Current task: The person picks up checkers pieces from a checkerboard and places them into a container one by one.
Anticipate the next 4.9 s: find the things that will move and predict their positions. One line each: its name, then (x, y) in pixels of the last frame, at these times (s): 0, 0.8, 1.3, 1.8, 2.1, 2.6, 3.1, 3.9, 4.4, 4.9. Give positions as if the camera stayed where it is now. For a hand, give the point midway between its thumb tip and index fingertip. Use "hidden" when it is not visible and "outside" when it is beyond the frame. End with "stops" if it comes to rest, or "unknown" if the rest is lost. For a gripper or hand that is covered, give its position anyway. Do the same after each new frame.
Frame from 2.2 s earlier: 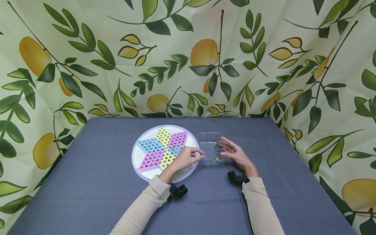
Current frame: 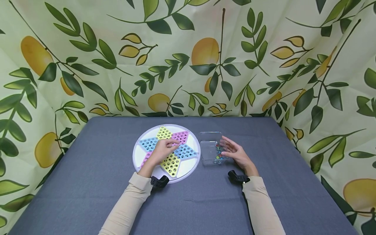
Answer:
small glass marble: hidden hidden hidden (174, 148) (174, 148) (176, 145) (179, 144) (184, 145) (189, 146) (194, 148)
left hand: (180, 145) (177, 147) (176, 148) (175, 149) (176, 149) (177, 147) (181, 146) (187, 146) (191, 147) (196, 149)

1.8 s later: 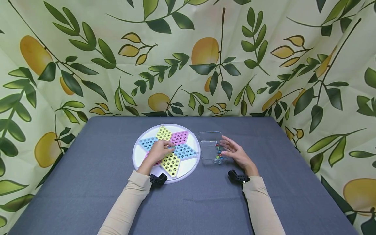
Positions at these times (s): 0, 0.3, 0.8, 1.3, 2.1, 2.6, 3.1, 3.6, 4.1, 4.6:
small glass marble: (174, 148) (174, 148) (176, 145) (179, 144) (184, 144) (189, 145) (194, 148) (198, 150) (203, 153) (205, 154)
left hand: (175, 149) (176, 149) (177, 147) (181, 146) (186, 146) (191, 146) (196, 149) (201, 151) (206, 155) (208, 155)

